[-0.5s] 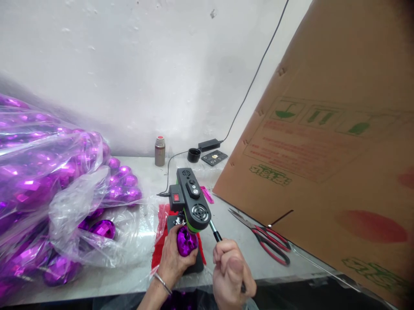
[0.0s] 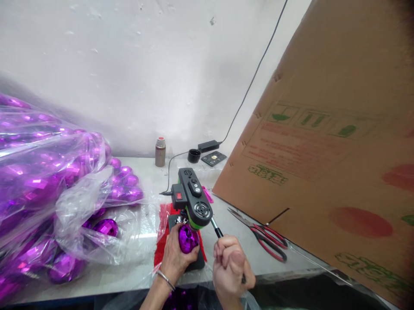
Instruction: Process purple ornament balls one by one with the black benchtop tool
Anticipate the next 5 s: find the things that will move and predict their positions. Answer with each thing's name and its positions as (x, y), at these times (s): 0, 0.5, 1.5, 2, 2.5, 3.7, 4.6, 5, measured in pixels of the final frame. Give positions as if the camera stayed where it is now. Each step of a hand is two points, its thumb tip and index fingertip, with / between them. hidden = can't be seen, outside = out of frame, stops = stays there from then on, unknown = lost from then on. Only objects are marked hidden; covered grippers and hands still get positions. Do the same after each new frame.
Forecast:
purple faceted ornament ball: (188, 239) (189, 238) (186, 302) outside hidden hidden hidden hidden
purple faceted ornament ball: (105, 229) (105, 229) (105, 229) (105, 229) (105, 229) (117, 222) (152, 228) (173, 237)
black-handled metal lever of the benchtop tool: (227, 250) (222, 251) (230, 245) (228, 248) (228, 247) (227, 248) (233, 244) (234, 241)
right hand: (237, 250)/(221, 267) (232, 259)/(213, 273) (230, 239)/(226, 265) (230, 243)/(223, 268) (229, 246)/(224, 271) (228, 245)/(224, 271) (229, 234)/(227, 260) (230, 229)/(226, 255)

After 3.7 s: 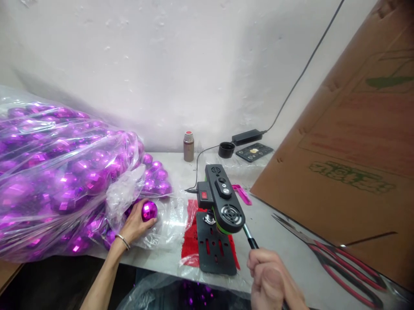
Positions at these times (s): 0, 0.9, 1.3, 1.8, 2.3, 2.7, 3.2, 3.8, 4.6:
purple faceted ornament ball: (149, 211) (178, 222) (199, 234) (215, 249) (216, 242) stops
black-handled metal lever of the benchtop tool: (263, 266) (271, 264) (272, 262) (273, 266) (273, 266) (267, 267) (267, 268) (264, 267) (252, 266)
left hand: (154, 218)/(149, 201) (171, 213)/(177, 214) (199, 231)/(192, 221) (217, 262)/(205, 232) (219, 254)/(211, 225) (221, 253)/(210, 225) stops
right hand: (264, 264)/(257, 292) (267, 251)/(262, 281) (267, 245)/(260, 276) (267, 256)/(259, 280) (266, 254)/(259, 280) (267, 264)/(261, 292) (272, 272)/(257, 292) (269, 272)/(254, 288) (260, 282)/(240, 286)

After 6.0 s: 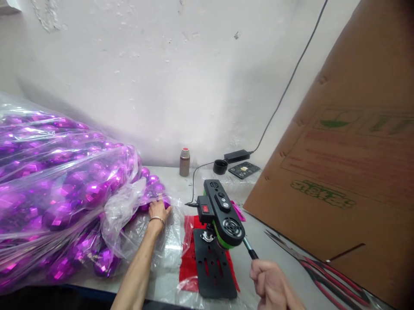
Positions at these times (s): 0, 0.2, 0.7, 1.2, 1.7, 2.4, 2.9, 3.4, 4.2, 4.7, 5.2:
purple faceted ornament ball: (162, 203) (169, 217) (208, 259) (220, 265) (218, 259) (217, 260) (217, 260) (217, 260) (213, 281) hidden hidden
purple faceted ornament ball: hidden hidden hidden hidden hidden hidden hidden hidden hidden (146, 207) (163, 220)
black-handled metal lever of the benchtop tool: (265, 279) (267, 278) (274, 275) (273, 278) (268, 283) (266, 283) (266, 284) (265, 283) (273, 276) (271, 278) (269, 279)
left hand: (172, 205)/(165, 201) (172, 209)/(167, 209) (209, 266)/(192, 243) (217, 278)/(204, 247) (219, 275)/(205, 243) (217, 274)/(206, 244) (217, 271)/(205, 243) (217, 272)/(206, 242) (220, 304)/(201, 265) (150, 204)/(150, 202) (162, 211)/(161, 213)

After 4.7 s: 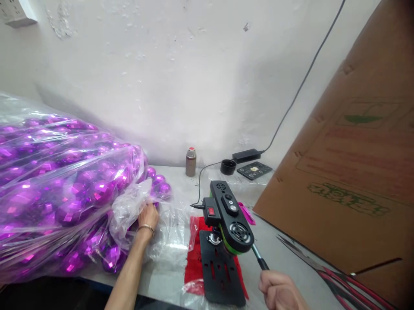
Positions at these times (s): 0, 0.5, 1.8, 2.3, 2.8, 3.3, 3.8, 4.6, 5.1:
purple faceted ornament ball: (153, 207) (168, 220) (219, 264) (221, 266) (221, 266) (222, 265) (223, 268) hidden hidden
black-handled metal lever of the benchtop tool: (284, 290) (281, 291) (285, 289) (280, 295) (279, 296) (279, 297) (271, 302) (274, 285) (274, 286)
left hand: (156, 204)/(156, 201) (168, 212)/(167, 212) (227, 278)/(213, 245) (227, 278)/(215, 246) (226, 277)/(214, 246) (225, 277)/(215, 246) (226, 277)/(216, 247) (201, 299)/(208, 286) unknown

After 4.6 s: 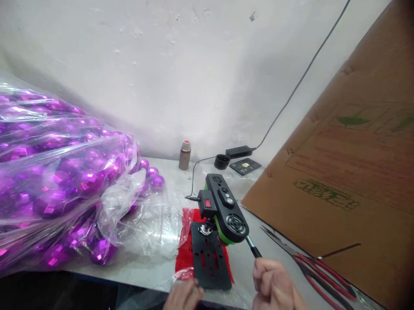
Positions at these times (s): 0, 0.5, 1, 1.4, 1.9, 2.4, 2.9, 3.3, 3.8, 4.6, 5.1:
purple faceted ornament ball: hidden hidden (159, 215) (177, 236) (178, 233) (187, 240) (194, 243) (204, 257) (207, 260) (200, 250) (205, 252)
purple faceted ornament ball: hidden hidden (135, 214) (141, 221) stops
black-handled metal lever of the benchtop tool: (267, 272) (266, 273) (266, 274) (271, 280) (275, 278) (280, 271) (282, 273) (282, 274) (282, 276) (281, 273) (283, 271)

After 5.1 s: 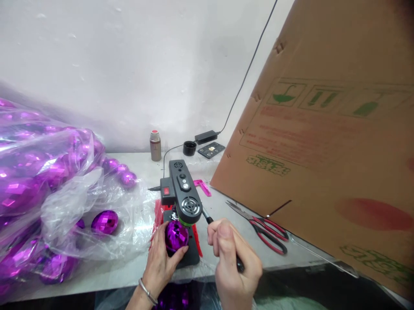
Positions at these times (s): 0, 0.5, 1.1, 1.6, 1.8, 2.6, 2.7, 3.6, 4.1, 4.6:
purple faceted ornament ball: (176, 237) (174, 238) (167, 231) (169, 232) (173, 236) (183, 237) stops
black-handled metal lever of the benchtop tool: (223, 240) (222, 241) (222, 240) (223, 240) (223, 241) (223, 241) (222, 244) (219, 249) stops
left hand: (183, 243)/(169, 222) (181, 244)/(166, 222) (167, 234)/(161, 218) (168, 235)/(161, 219) (177, 242)/(166, 221) (187, 249)/(175, 222) (187, 249)/(175, 222) stops
right hand: (220, 226)/(215, 258) (220, 226)/(213, 256) (218, 227)/(219, 261) (219, 229)/(220, 261) (219, 228)/(220, 260) (220, 229)/(214, 258) (221, 231)/(213, 260) (223, 247)/(213, 274) (222, 249)/(211, 273) (224, 251)/(213, 274)

